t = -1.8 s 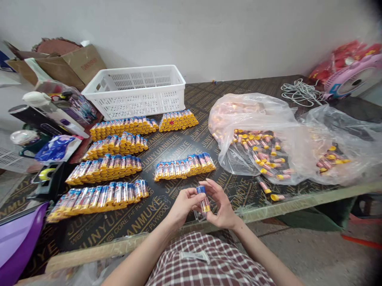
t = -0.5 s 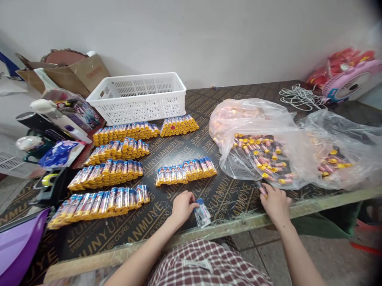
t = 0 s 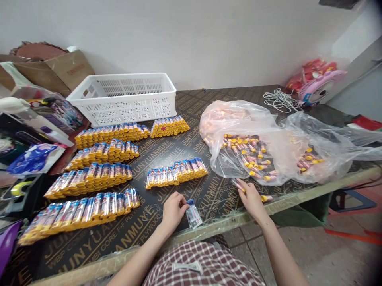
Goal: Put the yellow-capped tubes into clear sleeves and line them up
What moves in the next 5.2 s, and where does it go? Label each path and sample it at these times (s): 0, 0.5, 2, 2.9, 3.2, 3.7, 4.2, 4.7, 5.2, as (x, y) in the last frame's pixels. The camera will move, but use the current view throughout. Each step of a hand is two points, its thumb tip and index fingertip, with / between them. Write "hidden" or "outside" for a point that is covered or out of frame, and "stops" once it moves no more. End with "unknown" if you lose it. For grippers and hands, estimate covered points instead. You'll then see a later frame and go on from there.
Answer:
yellow-capped pink tube: (239, 187) (200, 190) (196, 208) (169, 168) hidden hidden hidden hidden hidden
clear sleeve with blue top: (192, 213) (184, 190) (195, 204) (170, 166) hidden hidden hidden hidden hidden
yellow-capped pink tube: hidden hidden hidden hidden hidden hidden hidden (241, 185) (224, 180)
clear sleeve with blue top: hidden hidden hidden hidden (193, 212) (195, 214) (195, 215) (196, 215) (183, 194)
left hand: (187, 205)/(185, 206) (181, 186)/(180, 187) (198, 202)/(198, 203) (177, 169)/(169, 162) (182, 180)/(178, 184) (189, 207)/(187, 207) (188, 207)/(188, 211) (191, 205)/(185, 208) (182, 191)/(181, 193)
right hand: (240, 188)/(237, 179) (210, 199)/(204, 192) (202, 217)/(197, 187) (203, 201)/(205, 177) (231, 170)/(233, 163) (245, 156)/(249, 152) (239, 179)/(238, 169) (240, 187)/(236, 174) (220, 184)/(219, 170)

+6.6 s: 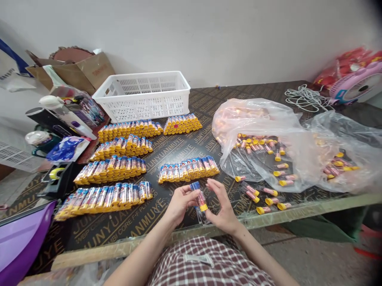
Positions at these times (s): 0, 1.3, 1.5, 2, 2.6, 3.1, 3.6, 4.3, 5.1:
yellow-capped pink tube: (201, 201) (204, 203) (187, 183) (179, 171) hidden hidden hidden hidden hidden
clear sleeve with blue top: (198, 194) (202, 199) (186, 179) (179, 168) hidden hidden hidden hidden hidden
yellow-capped pink tube: (252, 195) (252, 195) (252, 195) (252, 195) (248, 193) (241, 197) (213, 199) (200, 200) (204, 204)
clear sleeve with blue top: hidden hidden (202, 210) (202, 210) (203, 210) (194, 193) (194, 190) (196, 194) (203, 200)
left hand: (201, 191)/(202, 189) (208, 199)/(207, 196) (193, 179)/(187, 179) (187, 173)/(184, 176) (197, 203)/(198, 206) (196, 196)/(190, 191) (190, 184)/(190, 189) (200, 193)/(198, 190) (206, 198)/(208, 201)
right hand: (209, 207)/(208, 183) (207, 213)/(208, 183) (214, 206)/(222, 176) (242, 188)/(244, 180) (244, 190)/(242, 182) (242, 196)/(240, 186) (213, 202)/(210, 195) (209, 208)/(201, 194) (208, 214)/(204, 185)

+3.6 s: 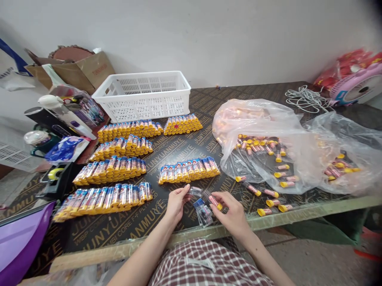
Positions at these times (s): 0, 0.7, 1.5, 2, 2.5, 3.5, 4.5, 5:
yellow-capped pink tube: (215, 203) (201, 203) (206, 208) (171, 168) hidden hidden hidden hidden
clear sleeve with blue top: (195, 192) (197, 196) (204, 202) (171, 166) hidden hidden hidden hidden
yellow-capped pink tube: (241, 179) (241, 179) (241, 179) (241, 179) (236, 178) (219, 191) (199, 195) (205, 208)
clear sleeve with blue top: hidden hidden hidden (203, 212) (203, 213) (203, 204) (195, 191) (204, 203)
left hand: (191, 186)/(191, 190) (200, 195)/(199, 191) (208, 201)/(209, 203) (176, 165)/(169, 163) (199, 206)/(198, 207) (195, 200)/(193, 199) (188, 183)/(189, 186) (206, 199)/(206, 200)
right hand: (214, 204)/(211, 197) (210, 210)/(202, 196) (209, 217)/(205, 187) (230, 182)/(231, 170) (234, 180)/(235, 177) (220, 193)/(220, 189) (209, 207)/(204, 200) (211, 218)/(204, 188)

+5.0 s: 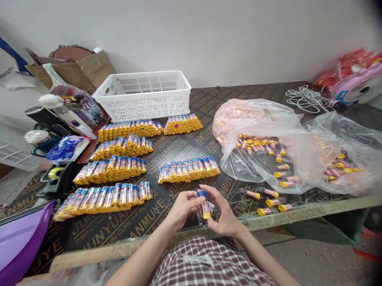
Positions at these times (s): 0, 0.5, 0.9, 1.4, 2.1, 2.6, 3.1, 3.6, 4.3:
yellow-capped pink tube: (205, 207) (206, 208) (202, 204) (165, 171) hidden hidden hidden hidden hidden
clear sleeve with blue top: (204, 203) (205, 203) (201, 199) (165, 169) hidden hidden hidden hidden hidden
stack of sleeved tubes: (189, 170) (189, 170) (189, 170) (189, 170) (190, 170) (192, 170) (192, 169) (190, 148) (184, 140)
left hand: (206, 199)/(206, 200) (207, 200)/(207, 201) (204, 196)/(202, 198) (173, 164)/(166, 169) (163, 168)/(162, 164) (173, 186)/(166, 165) (169, 183)/(165, 166) (171, 159)/(168, 144) (163, 150)/(159, 135)
right hand: (211, 217)/(204, 188) (210, 218)/(208, 188) (206, 213)/(207, 183) (212, 191)/(218, 169) (210, 182)/(214, 159) (207, 177)/(216, 158) (207, 175)/(215, 158) (203, 153)/(208, 138) (200, 148)/(203, 131)

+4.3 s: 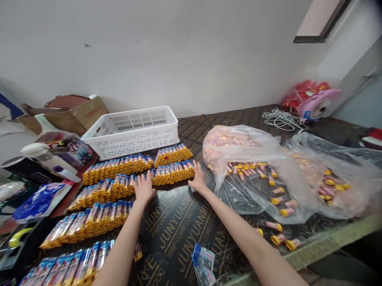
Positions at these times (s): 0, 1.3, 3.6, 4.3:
handful of loose yellow-capped tubes: (251, 171) (253, 176) (245, 189) (254, 222)
left hand: (152, 187)/(148, 171) (191, 243)/(187, 254) (223, 192)/(218, 181) (226, 205)/(226, 194)
right hand: (191, 180)/(192, 162) (246, 186)/(248, 184) (233, 180)/(234, 175) (229, 219)/(227, 196)

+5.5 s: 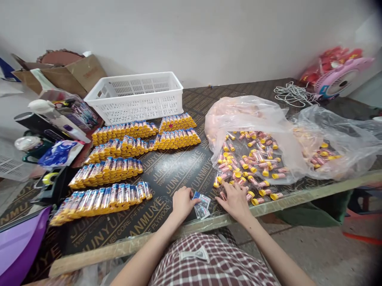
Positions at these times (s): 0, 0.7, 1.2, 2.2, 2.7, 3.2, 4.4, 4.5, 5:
yellow-capped pink tube: (223, 195) (213, 188) (205, 180) (195, 191) (200, 200) (200, 198) (182, 179) stops
clear sleeve with blue top: (202, 201) (198, 206) (187, 181) (191, 186) (199, 196) (199, 195) (181, 177) stops
yellow-capped pink tube: hidden hidden hidden (226, 191) (226, 191) (226, 191) (224, 192) (224, 192) (209, 185)
clear sleeve with blue top: hidden hidden (197, 204) hidden hidden hidden (199, 206) (199, 206) (191, 185)
left hand: (200, 199)/(193, 198) (192, 200)/(192, 201) (184, 180)/(182, 180) (192, 183)/(192, 182) (201, 193)/(203, 192) (202, 193)/(203, 193) (193, 199)/(195, 201) (193, 200)/(194, 202) (190, 182)/(186, 180)
right hand: (218, 194)/(220, 187) (212, 189)/(212, 187) (211, 187)/(210, 179) (204, 196)/(199, 181) (205, 207)/(199, 180) (205, 207)/(201, 179) (227, 193)/(221, 178) (226, 194)/(220, 178) (213, 189)/(211, 183)

